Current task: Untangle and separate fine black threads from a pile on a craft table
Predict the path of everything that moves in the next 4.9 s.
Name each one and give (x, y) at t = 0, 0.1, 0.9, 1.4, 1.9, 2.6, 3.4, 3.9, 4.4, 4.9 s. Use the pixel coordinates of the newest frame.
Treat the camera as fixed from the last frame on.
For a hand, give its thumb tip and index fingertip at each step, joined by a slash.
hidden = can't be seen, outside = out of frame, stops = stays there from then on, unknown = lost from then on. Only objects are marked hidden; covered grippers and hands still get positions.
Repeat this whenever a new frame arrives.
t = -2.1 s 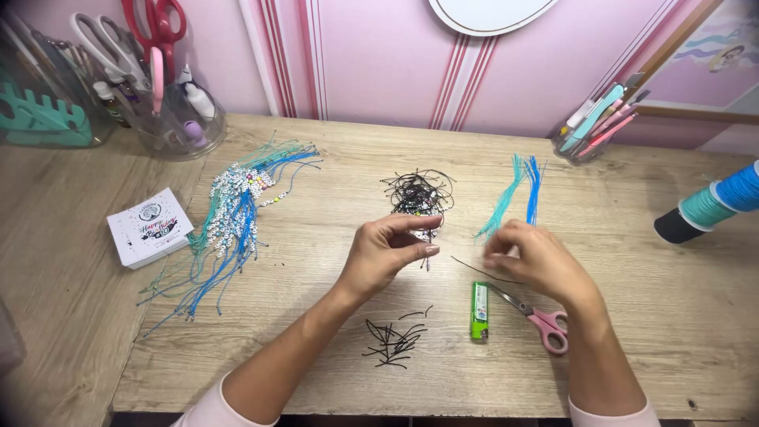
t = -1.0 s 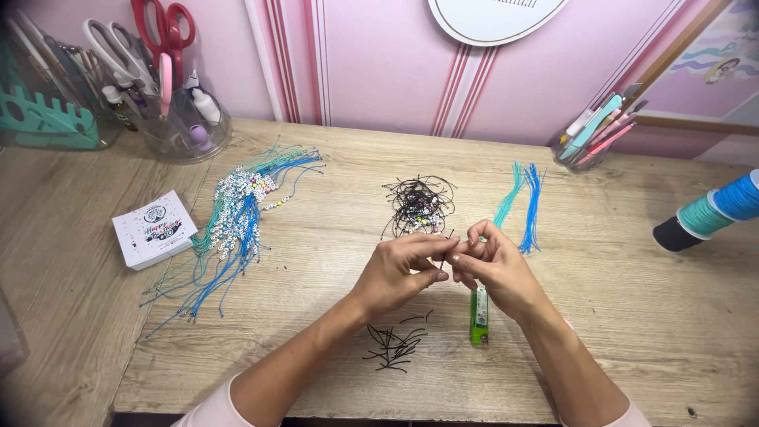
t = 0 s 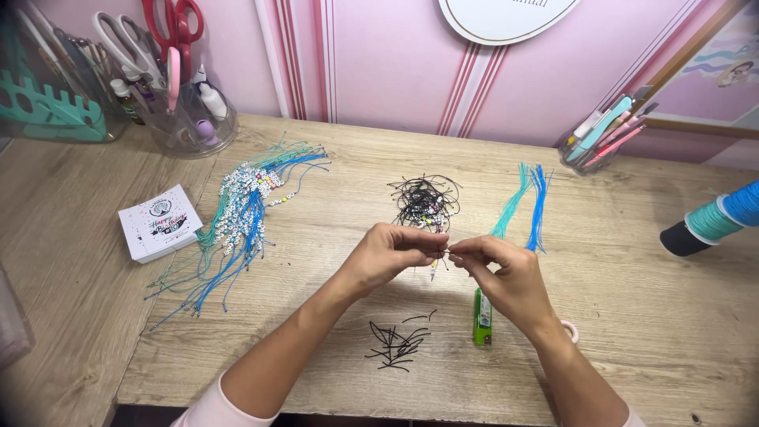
short black thread: (446, 255) (444, 254) (441, 256) (434, 248) (446, 252) (448, 245) (449, 249) (450, 249) (455, 243) (456, 243)
left hand: (432, 260)/(446, 238) (430, 255)/(446, 239) (440, 259)/(443, 239) (436, 244)/(436, 225) (442, 262)/(446, 235) (440, 260)/(443, 233) (453, 262)/(456, 229) (452, 262)/(456, 232) (455, 267)/(453, 229) (443, 270)/(452, 235)
right hand: (456, 256)/(451, 247) (455, 255)/(451, 248) (453, 265)/(459, 263) (433, 273)/(435, 261) (446, 255)/(447, 254) (460, 246)/(458, 239) (455, 253)/(457, 243) (456, 257)/(463, 243) (464, 244)/(453, 247) (464, 242)/(454, 247)

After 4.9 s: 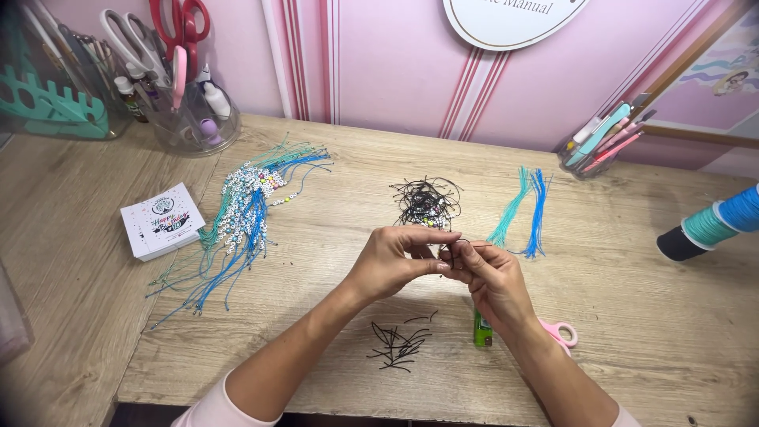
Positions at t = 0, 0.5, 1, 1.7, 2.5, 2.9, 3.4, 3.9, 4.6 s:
black cord bracelet with beads: (447, 260) (447, 256) (445, 258) (448, 260) (437, 275) (450, 261) (440, 258) (445, 263) (446, 268)
short black thread: (458, 244) (455, 246) (452, 250) (454, 244) (447, 257) (455, 245) stops
left hand: (445, 270)/(454, 236) (443, 262)/(455, 228) (429, 265)/(458, 232) (439, 252)/(447, 214) (449, 259)/(442, 232) (448, 240)/(442, 220) (446, 252)/(450, 235) (445, 251)/(454, 245) (453, 247)/(453, 250)
right hand: (465, 243)/(455, 248) (476, 245)/(460, 243) (476, 243)/(472, 244) (478, 240)/(476, 243) (453, 261)/(454, 252) (462, 249)/(472, 250) (484, 237)/(457, 243) (454, 254)/(447, 252) (455, 250)/(452, 248)

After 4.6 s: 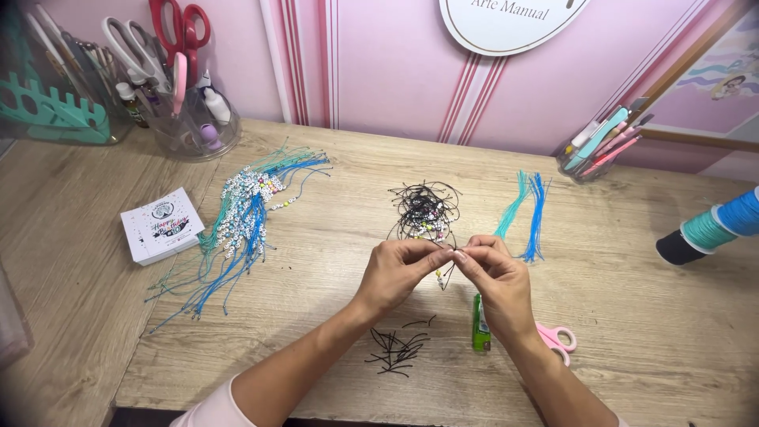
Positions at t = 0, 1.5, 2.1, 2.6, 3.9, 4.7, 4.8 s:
left hand: (453, 252)/(453, 255) (443, 244)/(443, 242) (451, 254)/(448, 251) (451, 254)/(449, 254) (446, 253)/(442, 249) (444, 240)/(439, 248) (442, 241)/(438, 249)
right hand: (454, 255)/(452, 252) (458, 258)/(461, 250) (454, 260)/(466, 247) (449, 265)/(464, 248) (463, 257)/(473, 233) (486, 248)/(488, 253) (487, 246)/(490, 251)

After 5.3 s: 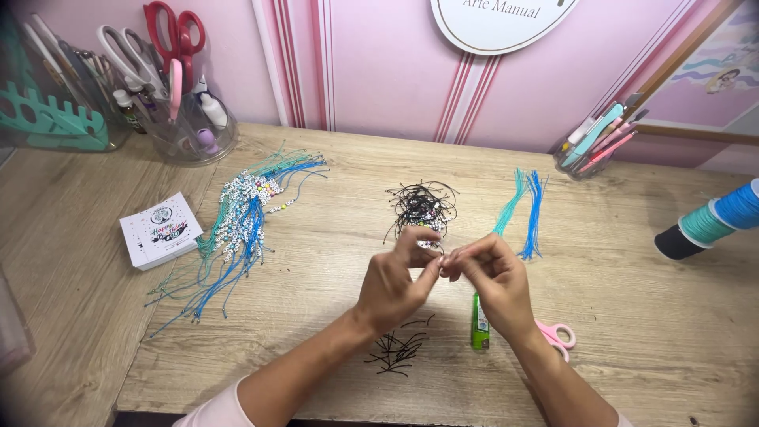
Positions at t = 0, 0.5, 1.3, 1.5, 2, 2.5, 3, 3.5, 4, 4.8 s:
black cord bracelet with beads: (440, 267) (433, 277) (435, 270) (437, 269) (426, 260) (431, 268) (439, 260) (438, 271) (452, 258) (443, 270)
short black thread: (444, 261) (437, 263) (449, 253) (447, 253) (441, 253) (444, 249) (447, 254) (447, 254) (454, 243) (454, 254)
left hand: (442, 261)/(440, 241) (432, 264)/(443, 229) (447, 257)/(449, 233) (444, 257)/(449, 238) (431, 247)/(439, 230) (443, 254)/(446, 228) (449, 265)/(454, 237) (449, 264)/(453, 238) (411, 223)/(412, 229) (447, 253)/(443, 243)
right hand: (454, 258)/(459, 258) (444, 266)/(439, 265) (456, 254)/(451, 259) (455, 255)/(449, 259) (447, 284)/(453, 272) (442, 258)/(443, 253) (458, 254)/(460, 244) (459, 261)/(451, 250) (487, 244)/(468, 242) (478, 244)/(464, 254)

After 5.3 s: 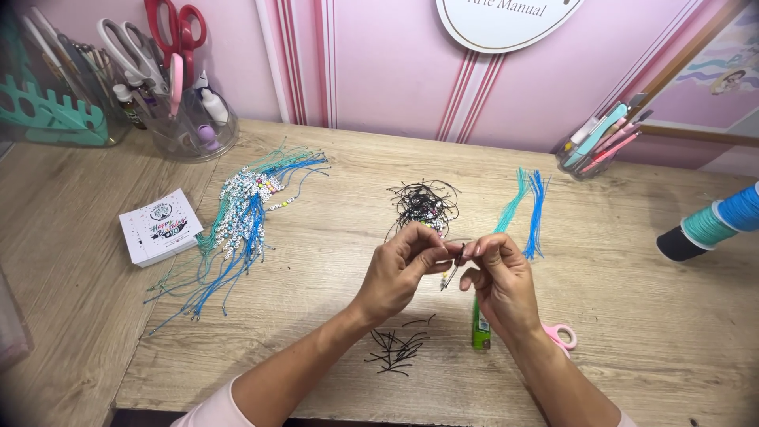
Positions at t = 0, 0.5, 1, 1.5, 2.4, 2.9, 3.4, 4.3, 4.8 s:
left hand: (446, 246)/(445, 248) (449, 255)/(434, 233) (450, 260)/(447, 248) (449, 256)/(448, 241) (441, 244)/(446, 229) (451, 252)/(448, 247) (447, 255)/(445, 245) (444, 250)/(439, 245) (445, 247)/(439, 244)
right hand: (497, 239)/(480, 255) (466, 253)/(463, 247) (451, 263)/(455, 253) (457, 253)/(459, 255) (453, 255)/(450, 257) (456, 252)/(452, 253) (457, 260)/(451, 253) (462, 254)/(470, 245) (455, 255)/(458, 251)

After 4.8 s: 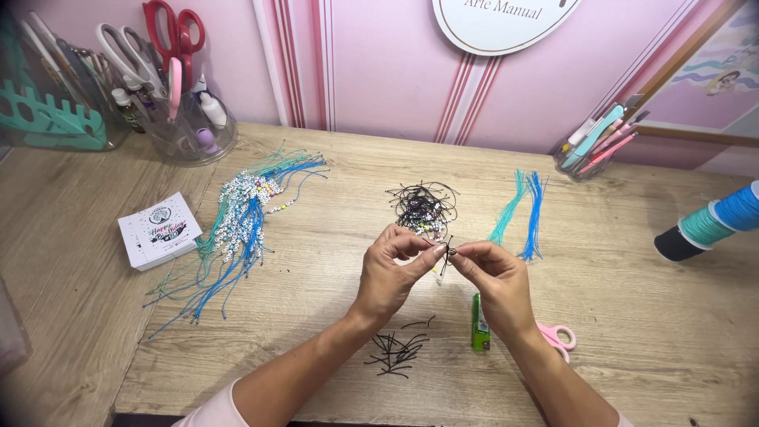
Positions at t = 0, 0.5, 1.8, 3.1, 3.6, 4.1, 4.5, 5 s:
black cord bracelet with beads: (442, 264) (440, 263) (446, 273) (444, 266) (439, 265) (438, 269) (430, 283) (436, 272)
left hand: (445, 250)/(438, 246) (443, 248)/(437, 245) (445, 259)/(438, 260) (431, 238)/(433, 245) (428, 235)/(430, 239) (459, 282)/(447, 252) (442, 261)/(454, 250) (448, 263)/(453, 241)
right hand: (455, 257)/(458, 253) (461, 253)/(463, 249) (467, 251)/(466, 249) (496, 241)/(489, 240) (500, 238)/(494, 240) (430, 282)/(440, 257) (449, 271)/(451, 264) (454, 265)/(455, 260)

